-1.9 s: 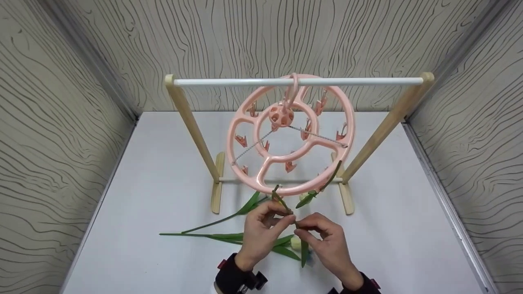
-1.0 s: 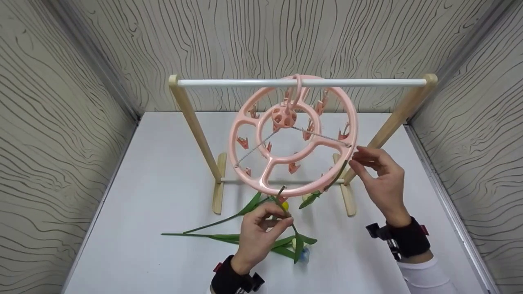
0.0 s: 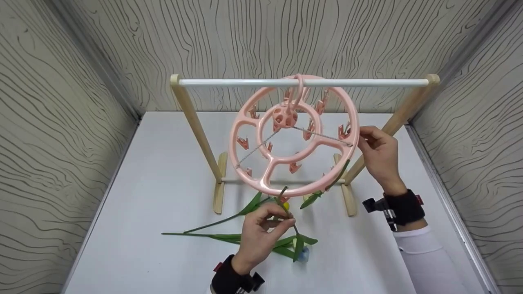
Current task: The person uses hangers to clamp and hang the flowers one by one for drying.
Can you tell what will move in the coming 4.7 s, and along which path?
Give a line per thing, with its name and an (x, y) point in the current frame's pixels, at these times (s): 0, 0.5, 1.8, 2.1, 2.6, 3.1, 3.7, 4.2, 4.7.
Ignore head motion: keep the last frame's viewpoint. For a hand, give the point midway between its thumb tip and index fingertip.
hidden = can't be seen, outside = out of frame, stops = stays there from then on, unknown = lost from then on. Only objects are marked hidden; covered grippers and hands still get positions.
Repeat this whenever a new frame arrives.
blue tulip: (296, 229) (295, 228) (291, 227) (289, 225) (289, 222) (287, 214) (286, 210) (286, 206) (289, 202)
left hand: (298, 226) (298, 226) (293, 224) (290, 221) (291, 217) (291, 210) (292, 208) (292, 205) (293, 203)
right hand: (358, 140) (352, 140) (348, 161) (345, 168) (338, 180) (326, 189) (313, 198) (305, 200) (301, 197)

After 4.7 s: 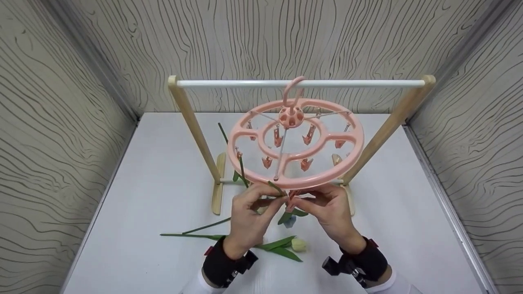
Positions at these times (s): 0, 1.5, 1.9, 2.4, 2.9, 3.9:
blue tulip: (288, 203) (292, 200) (296, 200) (294, 197) (302, 199) (302, 199)
left hand: (292, 203) (290, 200) (288, 201) (278, 211) (256, 225) (214, 247)
right hand: (300, 198) (305, 199) (307, 197) (313, 195) (326, 202) (328, 226)

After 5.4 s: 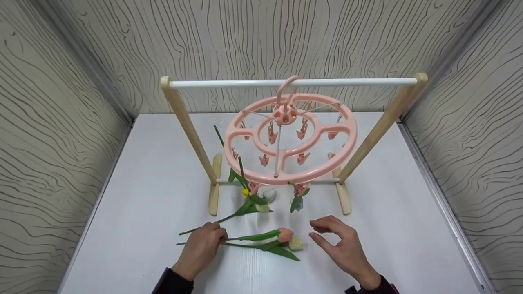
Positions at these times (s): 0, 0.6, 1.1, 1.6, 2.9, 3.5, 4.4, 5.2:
peach pink tulip: (241, 238) (268, 241) (275, 242) (280, 242) (293, 230) (289, 228) (288, 231) (283, 231)
left hand: (231, 248) (253, 249) (268, 248) (272, 249) (280, 225) (290, 220) stops
right hand: (314, 236) (294, 243) (285, 252) (284, 251) (301, 236) (296, 234) (351, 182) (345, 160)

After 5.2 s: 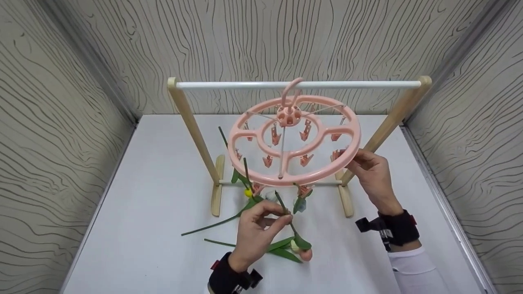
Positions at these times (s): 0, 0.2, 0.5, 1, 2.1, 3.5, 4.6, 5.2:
peach pink tulip: (293, 228) (293, 228) (292, 227) (292, 227) (289, 223) (285, 213) (284, 209) (284, 208)
left hand: (294, 223) (294, 223) (294, 223) (294, 224) (292, 220) (289, 210) (288, 207) (288, 204)
right hand: (348, 163) (345, 162) (342, 162) (340, 162) (338, 180) (314, 199) (292, 204) (289, 203)

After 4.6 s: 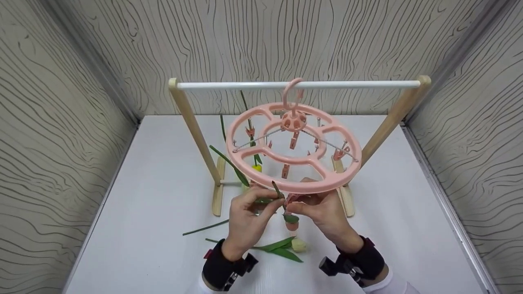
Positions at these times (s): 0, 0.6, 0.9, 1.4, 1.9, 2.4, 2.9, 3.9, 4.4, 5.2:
peach pink tulip: (285, 208) (283, 207) (284, 207) (286, 206) (291, 204) (298, 198) (304, 199) (319, 191) stops
cream white tulip: (264, 248) (264, 248) (264, 248) (264, 248) (264, 248) (264, 248) (264, 248) (264, 248) (264, 247) (280, 239)
left hand: (289, 206) (288, 204) (287, 204) (287, 201) (285, 206) (277, 213) (268, 229) (244, 253) (244, 253) (258, 246)
right hand: (293, 204) (290, 203) (291, 202) (294, 202) (298, 198) (305, 198) (317, 202) (325, 226) (325, 229) (314, 235)

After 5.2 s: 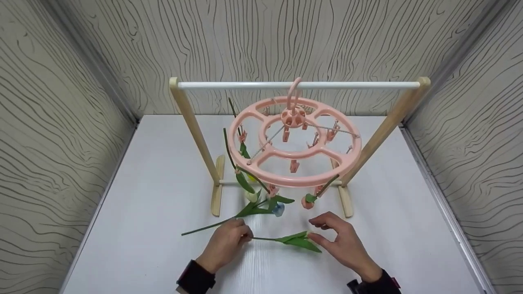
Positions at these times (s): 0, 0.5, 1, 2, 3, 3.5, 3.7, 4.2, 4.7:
cream white tulip: (279, 239) (294, 235) (307, 236) (304, 234) (298, 230) stops
left hand: (256, 246) (274, 241) (285, 240) (283, 234) (294, 221) stops
right hand: (313, 236) (296, 239) (294, 243) (304, 243) (299, 233) (300, 233) (312, 227) (343, 194) (348, 159)

